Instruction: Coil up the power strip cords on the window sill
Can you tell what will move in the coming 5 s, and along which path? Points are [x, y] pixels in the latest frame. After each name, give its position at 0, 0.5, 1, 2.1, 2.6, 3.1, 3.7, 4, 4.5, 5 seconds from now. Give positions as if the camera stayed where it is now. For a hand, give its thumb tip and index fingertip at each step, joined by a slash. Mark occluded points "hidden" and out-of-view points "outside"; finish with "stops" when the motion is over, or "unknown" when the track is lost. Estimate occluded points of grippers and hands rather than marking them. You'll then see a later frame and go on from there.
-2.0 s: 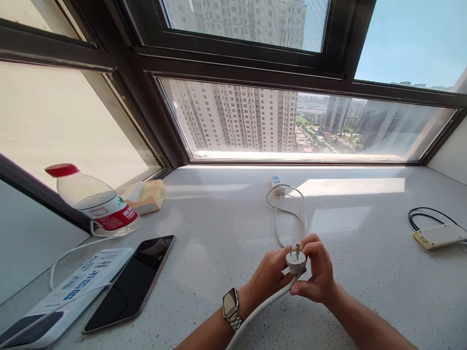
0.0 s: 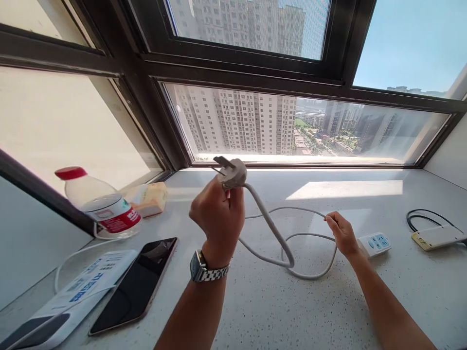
white power strip with grey cord: [289, 248] [317, 251] [310, 234] [325, 267] [328, 266] [304, 244] [298, 204] [307, 205] [310, 256] [326, 270]
left hand: [227, 175]/[216, 202] [304, 216]/[300, 221] [269, 189]/[265, 198] [313, 232]/[314, 229] [310, 238]/[317, 239] [267, 192]/[273, 190] [235, 184]/[236, 181] [245, 187]/[241, 190] [265, 187]/[256, 196] [318, 230]/[312, 236]

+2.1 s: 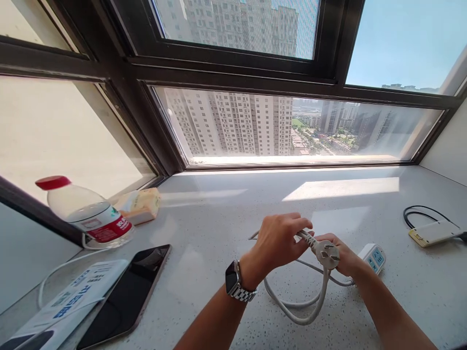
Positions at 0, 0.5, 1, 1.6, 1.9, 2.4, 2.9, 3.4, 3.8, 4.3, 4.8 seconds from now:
white power strip with grey cord: [321, 269] [324, 268] [300, 247] [293, 206] [301, 206] [305, 259] [322, 273] [322, 279] [272, 250] [251, 244] [240, 248]
left hand: [308, 233]/[309, 231] [306, 240]/[314, 241] [261, 195]/[267, 193] [227, 187]/[229, 185] [238, 190]/[234, 193] [258, 190]/[249, 199] [313, 232]/[307, 238] [334, 250]/[329, 250] [281, 197]/[278, 223] [259, 180]/[253, 206] [252, 177]/[246, 200]
right hand: [312, 245]/[322, 257] [316, 236]/[322, 252] [303, 247]/[304, 252] [323, 220]/[322, 229] [344, 222]/[342, 230] [351, 240]/[365, 250] [328, 221]/[335, 249] unknown

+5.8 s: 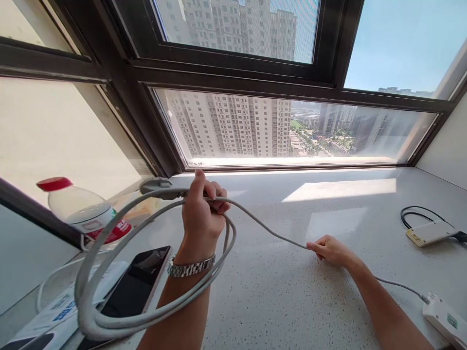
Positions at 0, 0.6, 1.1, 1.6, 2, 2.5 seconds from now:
white power strip with grey cord: [223, 243] [210, 250] [236, 257] [312, 288] [329, 307] [259, 257]
left hand: [204, 163]/[210, 200] [183, 169]/[198, 203] [226, 177]/[218, 202] [328, 252]/[319, 253] [358, 287]/[341, 274] [288, 199]/[290, 226]
right hand: [304, 243]/[322, 259] [300, 258]/[314, 261] [306, 243]/[329, 255] [347, 241]/[349, 264] [352, 250]/[334, 260] [297, 248]/[299, 233]

